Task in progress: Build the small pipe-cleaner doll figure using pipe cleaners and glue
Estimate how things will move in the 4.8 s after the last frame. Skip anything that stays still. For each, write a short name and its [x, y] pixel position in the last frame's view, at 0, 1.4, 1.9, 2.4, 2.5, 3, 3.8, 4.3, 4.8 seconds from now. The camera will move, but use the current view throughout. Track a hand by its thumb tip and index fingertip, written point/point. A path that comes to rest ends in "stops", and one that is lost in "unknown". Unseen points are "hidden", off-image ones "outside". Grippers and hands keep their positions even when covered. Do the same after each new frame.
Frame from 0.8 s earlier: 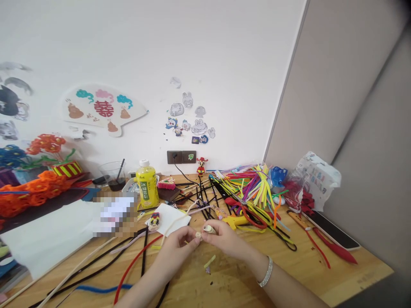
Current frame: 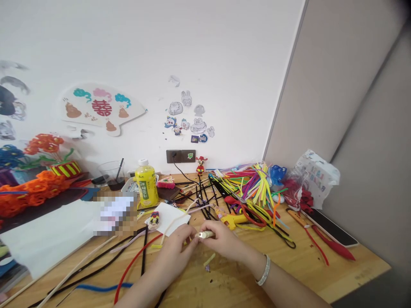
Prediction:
small white lighter: [205, 234] [208, 232] [208, 229] hidden hidden hidden [210, 223] stops
small beige pipe-cleaner piece: [196, 235] [199, 234] [199, 233] [196, 226] [196, 227] [196, 226] [199, 229] [198, 228] [195, 225]
left hand: [199, 236]/[199, 244] [201, 235]/[201, 240] [199, 234]/[198, 244] [194, 227]/[193, 237] [195, 227]/[194, 237] [195, 227]/[194, 238] [200, 232]/[199, 243] [197, 229]/[196, 238] [195, 227]/[193, 236]
right hand: [202, 240]/[203, 241] [203, 237]/[202, 241] [203, 234]/[204, 236] [203, 228]/[211, 237] [204, 228]/[211, 237] [202, 229]/[210, 238] [199, 230]/[202, 230] [201, 225]/[205, 232] [205, 231]/[212, 239]

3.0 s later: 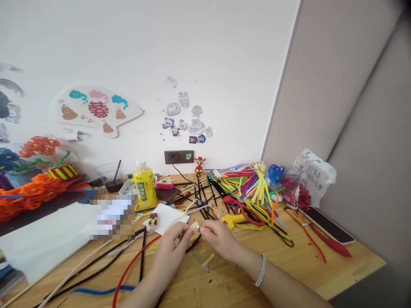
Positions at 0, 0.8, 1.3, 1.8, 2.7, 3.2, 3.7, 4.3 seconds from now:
right hand: [201, 230]/[209, 239] [198, 231]/[201, 231] [200, 226]/[204, 233] [204, 232]/[210, 240] [199, 232]/[202, 232] [197, 230]/[203, 233] [205, 228]/[211, 237] [203, 229]/[210, 239]

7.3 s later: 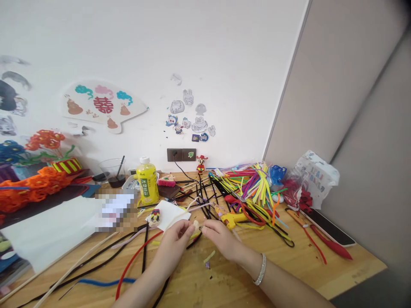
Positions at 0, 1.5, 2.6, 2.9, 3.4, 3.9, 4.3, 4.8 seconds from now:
small white lighter: hidden [206, 230] [195, 253] [197, 242] [199, 242] stops
small beige pipe-cleaner piece: [196, 225] [196, 230] [190, 256] [187, 264] [186, 263] [199, 224] stops
multicolored pipe-cleaner doll: [155, 216] [155, 216] [154, 217] [155, 216] [158, 215] [191, 228] stops
left hand: [196, 225]/[194, 234] [197, 227]/[196, 234] [160, 215]/[160, 204] [158, 222]/[161, 208] [163, 222]/[163, 208] [195, 236]/[196, 213] [196, 236]/[196, 215] [195, 231]/[194, 213]
right hand: [203, 229]/[210, 237] [196, 233]/[199, 234] [198, 254]/[193, 252] [198, 250]/[194, 244] [186, 268]/[191, 260] [199, 224]/[203, 228] [199, 226]/[204, 229] [198, 230]/[201, 231]

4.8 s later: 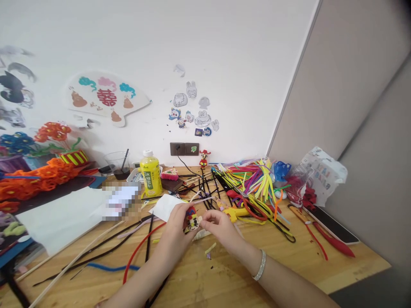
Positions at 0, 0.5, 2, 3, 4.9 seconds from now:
small beige pipe-cleaner piece: [200, 219] [199, 221] [200, 224] hidden [190, 252]
multicolored pipe-cleaner doll: [192, 220] [192, 220] [194, 223] [189, 217] [189, 211]
yellow hot glue gun: [234, 213] [234, 213] [234, 213] [234, 213] [222, 208]
left hand: [197, 223]/[196, 206] [194, 224]/[196, 206] [195, 226]/[199, 209] [195, 228]/[193, 207] [196, 218]/[189, 200]
right hand: [199, 223]/[203, 224] [201, 220]/[201, 225] [201, 221]/[204, 224] [217, 224]/[211, 223] [222, 205]/[224, 216]

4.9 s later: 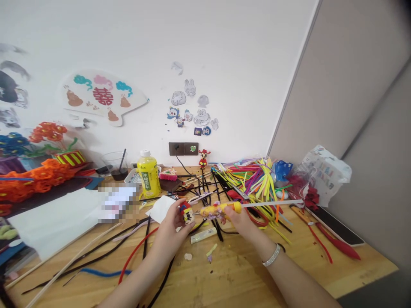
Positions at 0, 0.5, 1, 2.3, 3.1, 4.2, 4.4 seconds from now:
small beige pipe-cleaner piece: [188, 256] [188, 256] [188, 256] [186, 258] [201, 220] [200, 223] [200, 224]
multicolored pipe-cleaner doll: [187, 213] [186, 213] [186, 213] [183, 211] [192, 219] stops
yellow hot glue gun: [222, 210] [222, 210] [221, 210] [233, 211] stops
left hand: [194, 220]/[187, 201] [193, 220]/[187, 200] [193, 219]/[185, 200] [187, 217]/[183, 198] [190, 228]/[192, 206] stops
right hand: [222, 207]/[224, 218] [223, 207]/[226, 218] [223, 208]/[223, 218] [185, 263]/[190, 256] [202, 219]/[205, 223] [199, 222]/[203, 227] [199, 222]/[204, 228]

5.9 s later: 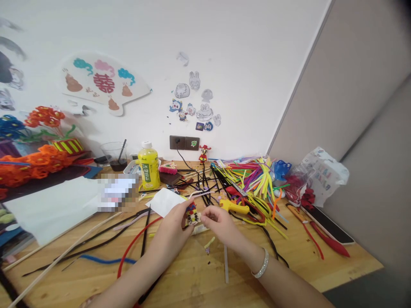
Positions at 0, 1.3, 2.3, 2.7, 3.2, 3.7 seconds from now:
right hand: [199, 216]/[202, 222] [201, 219]/[202, 218] [201, 216]/[202, 219] [200, 217]/[201, 221] [199, 217]/[201, 222] [206, 207]/[205, 213]

